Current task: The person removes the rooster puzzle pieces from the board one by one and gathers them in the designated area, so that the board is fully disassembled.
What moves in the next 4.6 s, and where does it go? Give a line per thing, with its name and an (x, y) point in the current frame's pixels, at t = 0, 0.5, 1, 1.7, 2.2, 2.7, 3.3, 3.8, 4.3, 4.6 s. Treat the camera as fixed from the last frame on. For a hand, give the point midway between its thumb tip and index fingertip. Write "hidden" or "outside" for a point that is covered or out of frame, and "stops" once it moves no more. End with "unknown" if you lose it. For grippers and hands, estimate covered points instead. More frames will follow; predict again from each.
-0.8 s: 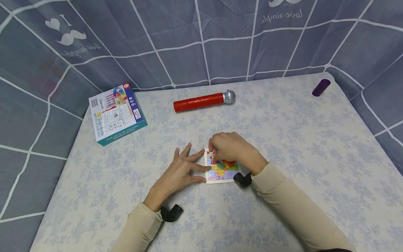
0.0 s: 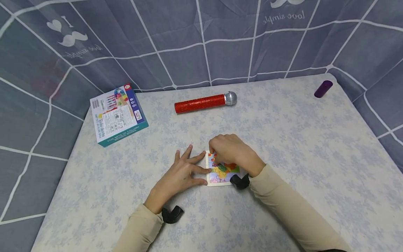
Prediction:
puzzle piece with sun and rooster head: (212, 157) (212, 157) (213, 157) (223, 151) (249, 149) (248, 149) (249, 150) hidden hidden hidden
right hand: (212, 160) (212, 160) (210, 156) (221, 148) (246, 147) (246, 147) (248, 147) (225, 154) (217, 160) (217, 160)

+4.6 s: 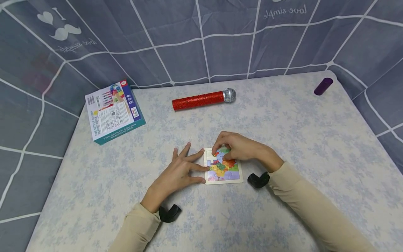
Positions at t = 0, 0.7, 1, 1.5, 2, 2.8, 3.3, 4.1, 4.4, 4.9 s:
light blue sky puzzle piece: (221, 154) (221, 154) (221, 154) (221, 155) (220, 154) (250, 148) (260, 148) (260, 147) (260, 147) hidden
right hand: (216, 158) (218, 155) (217, 156) (218, 159) (217, 155) (248, 145) (260, 144) (260, 144) (260, 145) (252, 143)

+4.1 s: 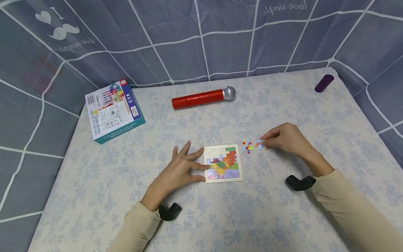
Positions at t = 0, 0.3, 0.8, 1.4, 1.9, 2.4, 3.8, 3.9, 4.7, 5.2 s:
green and orange corner puzzle piece: (231, 153) (231, 153) (231, 153) (231, 153) (231, 153) (231, 150) (268, 146) (273, 145) (278, 145) (278, 145)
right hand: (260, 142) (260, 143) (252, 141) (227, 150) (227, 150) (226, 153) (264, 139) (269, 139) (275, 139) (276, 139)

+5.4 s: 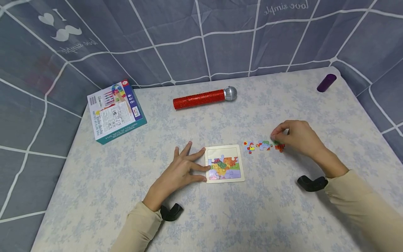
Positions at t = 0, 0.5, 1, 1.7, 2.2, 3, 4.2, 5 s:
blue, green and yellow edge puzzle piece: (213, 164) (213, 164) (213, 164) (214, 163) (214, 164) (213, 162) (251, 159) (251, 159)
right hand: (271, 137) (221, 160) (214, 165) (215, 166) (215, 166) (215, 161) (253, 157) (253, 157)

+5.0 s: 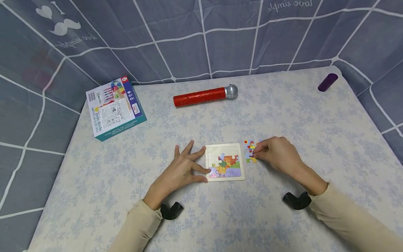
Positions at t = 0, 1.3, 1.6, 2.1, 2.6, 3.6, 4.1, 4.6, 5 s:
puzzle piece with green rooster wing: (224, 162) (224, 162) (224, 162) (224, 162) (224, 162) (223, 164) (231, 163) (258, 161) (265, 160)
right hand: (253, 156) (227, 161) (227, 162) (227, 161) (227, 161) (225, 160) (233, 160) (259, 158) (267, 157)

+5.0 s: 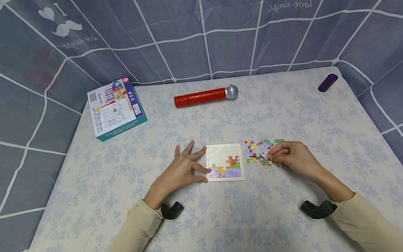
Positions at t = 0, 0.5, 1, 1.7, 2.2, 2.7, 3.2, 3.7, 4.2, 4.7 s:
orange tail and grass puzzle piece: (234, 162) (234, 162) (234, 162) (234, 162) (234, 162) (234, 162) (234, 163) (234, 161) (242, 162) (270, 160)
right hand: (267, 157) (268, 155) (269, 156) (240, 161) (237, 163) (237, 163) (239, 162) (237, 161) (245, 160) (272, 156)

